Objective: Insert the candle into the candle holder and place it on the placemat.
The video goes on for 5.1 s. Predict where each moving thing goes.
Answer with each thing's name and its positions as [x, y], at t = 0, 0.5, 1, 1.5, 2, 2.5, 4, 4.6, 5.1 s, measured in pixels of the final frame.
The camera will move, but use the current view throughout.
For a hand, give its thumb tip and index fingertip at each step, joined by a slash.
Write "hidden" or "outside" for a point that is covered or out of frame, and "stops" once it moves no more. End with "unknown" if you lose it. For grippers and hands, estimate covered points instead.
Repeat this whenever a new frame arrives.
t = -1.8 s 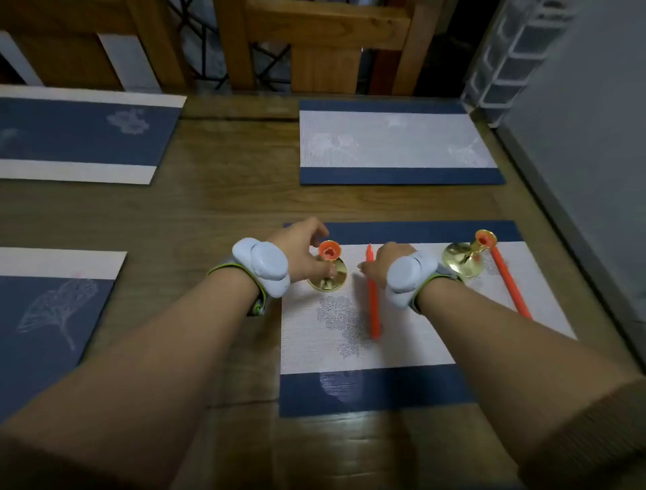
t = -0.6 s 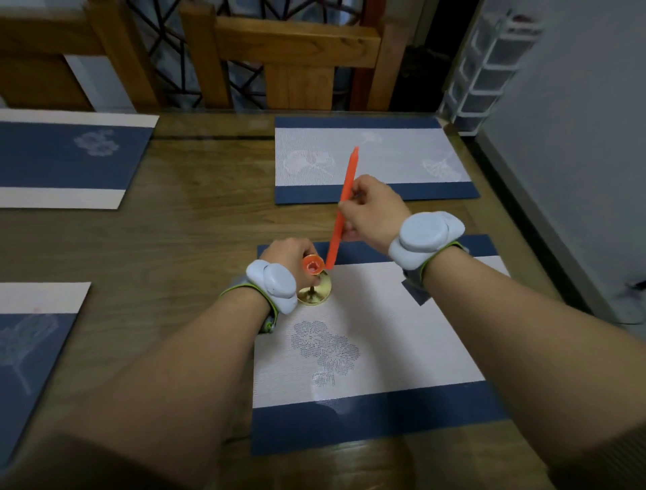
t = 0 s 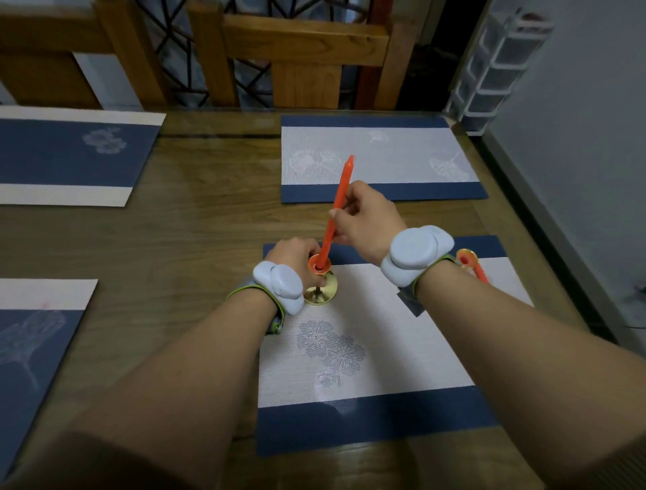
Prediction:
red taper candle: [336, 211] [333, 217] [323, 226] [326, 230] [311, 179] [312, 146] [307, 150] [312, 153] [314, 152]
brass candle holder: [320, 282] [320, 282] [320, 283] [320, 281] [307, 245] [309, 211] stops
left hand: [325, 282]/[324, 269] [325, 283]/[323, 265] [322, 279]/[321, 263] [322, 277]/[322, 263] [313, 235]/[308, 223] [315, 203]/[308, 191] [311, 206]/[300, 187] [312, 205]/[303, 191] [307, 210]/[295, 200]
right hand: [333, 209]/[339, 209] [327, 220]/[329, 215] [319, 235]/[317, 227] [317, 245]/[314, 234] [308, 186]/[308, 176] [308, 149]/[305, 142] [299, 164]/[303, 154] [303, 167]/[308, 160] [314, 172]/[318, 162]

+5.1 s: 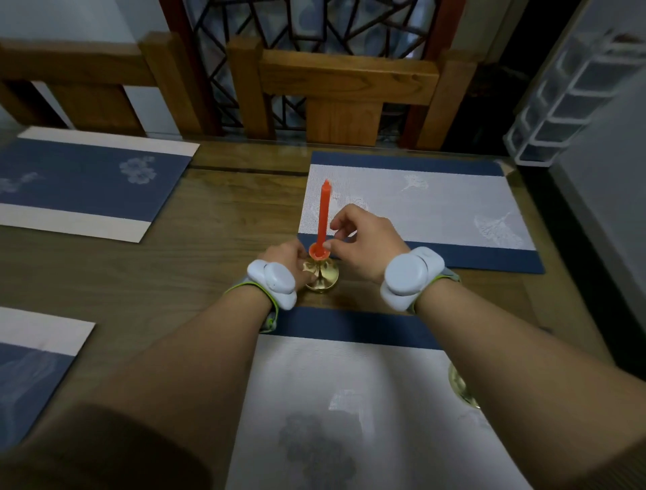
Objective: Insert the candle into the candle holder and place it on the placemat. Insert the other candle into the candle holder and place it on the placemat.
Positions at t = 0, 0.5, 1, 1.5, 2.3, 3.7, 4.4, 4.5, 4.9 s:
red taper candle: [538, 431] [538, 431] [538, 431] [538, 431] [562, 391] [578, 365] [551, 374] [544, 372] [538, 383]
brass candle holder: [460, 386] [460, 386] [460, 386] [500, 391] [503, 395] [499, 402] [504, 409] stops
left hand: [315, 275]/[305, 259] [323, 333]/[313, 315] [448, 398]/[431, 362] [514, 402]/[485, 355] [515, 391]/[494, 364] [510, 400]/[493, 371] [514, 404]/[496, 381] [513, 403]/[493, 378] [515, 404]/[495, 371]
right hand: [323, 241]/[330, 227] [355, 318]/[366, 309] [538, 394]/[537, 400] [540, 401]/[561, 424] [556, 370]/[562, 381] [549, 353]/[587, 368] [546, 384]/[541, 368] [543, 385]/[530, 370] [533, 397]/[530, 382]

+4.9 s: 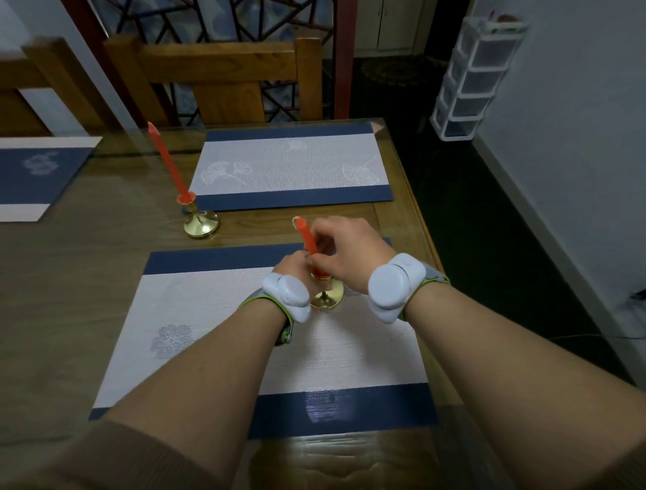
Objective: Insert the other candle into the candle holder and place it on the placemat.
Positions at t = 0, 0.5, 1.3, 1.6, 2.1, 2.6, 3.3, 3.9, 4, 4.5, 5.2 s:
red taper candle: [311, 245] [328, 248] [321, 239] [321, 240] [323, 237] [324, 240] [336, 172] [337, 145] [335, 143] [331, 145] [327, 150]
brass candle holder: [325, 289] [325, 288] [324, 289] [324, 290] [324, 289] [325, 290] [327, 238] [333, 204] [332, 201] stops
left hand: [330, 282]/[325, 266] [331, 282]/[329, 267] [331, 284]/[324, 265] [330, 284]/[327, 264] [330, 284]/[326, 267] [328, 283]/[323, 265] [334, 233]/[330, 223] [340, 203]/[337, 195] [339, 200]/[336, 192] [337, 199]/[336, 186] [338, 197]/[339, 182]
right hand: [307, 256]/[307, 247] [321, 262]/[314, 253] [316, 258]/[313, 247] [310, 262]/[311, 244] [316, 253]/[311, 246] [312, 261]/[310, 242] [329, 188]/[324, 176] [334, 157]/[330, 149] [333, 155]/[328, 148] [328, 160]/[326, 153] [327, 169]/[323, 158]

